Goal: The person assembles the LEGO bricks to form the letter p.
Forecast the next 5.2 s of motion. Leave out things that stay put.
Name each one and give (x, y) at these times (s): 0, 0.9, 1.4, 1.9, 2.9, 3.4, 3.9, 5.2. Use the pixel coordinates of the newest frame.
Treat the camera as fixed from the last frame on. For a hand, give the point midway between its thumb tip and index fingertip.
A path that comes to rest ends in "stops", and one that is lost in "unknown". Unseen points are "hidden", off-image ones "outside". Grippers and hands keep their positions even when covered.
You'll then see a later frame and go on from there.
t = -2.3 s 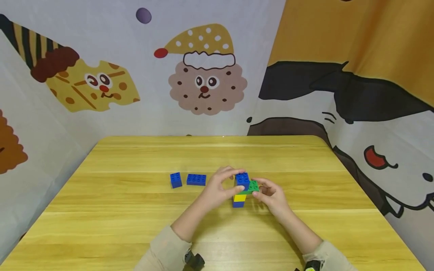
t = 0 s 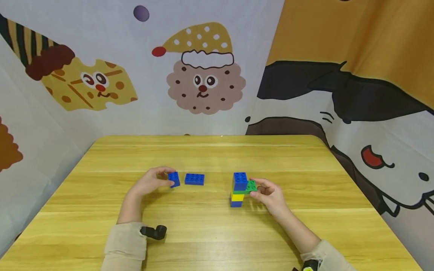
small square blue brick: (174, 179) (182, 168) (193, 163) (207, 163) (241, 165) (252, 172) (256, 178) (257, 181)
left hand: (175, 178) (185, 166) (196, 160) (210, 161) (246, 164) (256, 170) (260, 175) (261, 179)

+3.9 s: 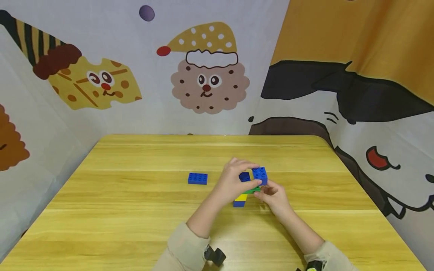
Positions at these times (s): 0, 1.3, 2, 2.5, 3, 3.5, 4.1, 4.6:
left hand: (263, 175) (264, 179) (260, 174) (247, 166) (227, 165) (213, 170) (203, 175) (201, 178)

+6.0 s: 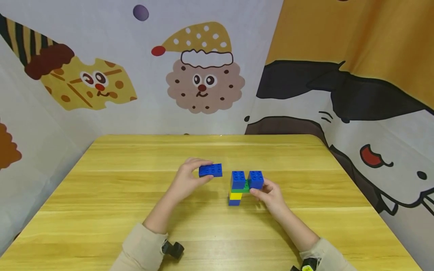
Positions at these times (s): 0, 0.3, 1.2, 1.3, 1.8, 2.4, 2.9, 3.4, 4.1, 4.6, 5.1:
long flat blue brick: (211, 170) (216, 169) (243, 171) stops
left hand: (215, 170) (221, 169) (247, 171) (249, 172) (251, 173) (251, 174) (251, 175) (252, 175) (247, 174) (237, 178) (235, 182)

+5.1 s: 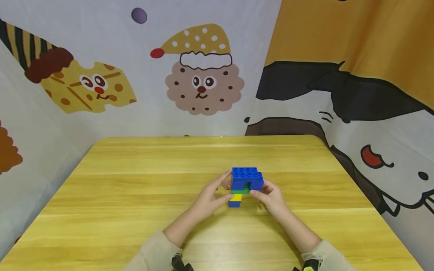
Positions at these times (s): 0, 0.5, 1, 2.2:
small square blue brick: (257, 183) (256, 177) (252, 174) (245, 172)
long flat blue brick: (245, 173) (244, 166) (241, 162) (235, 163)
blue, yellow and green brick stack: (238, 191) (238, 188) (236, 186) (232, 184)
left hand: (234, 184) (233, 179) (230, 177) (228, 177)
right hand: (251, 188) (251, 183) (251, 174) (246, 175)

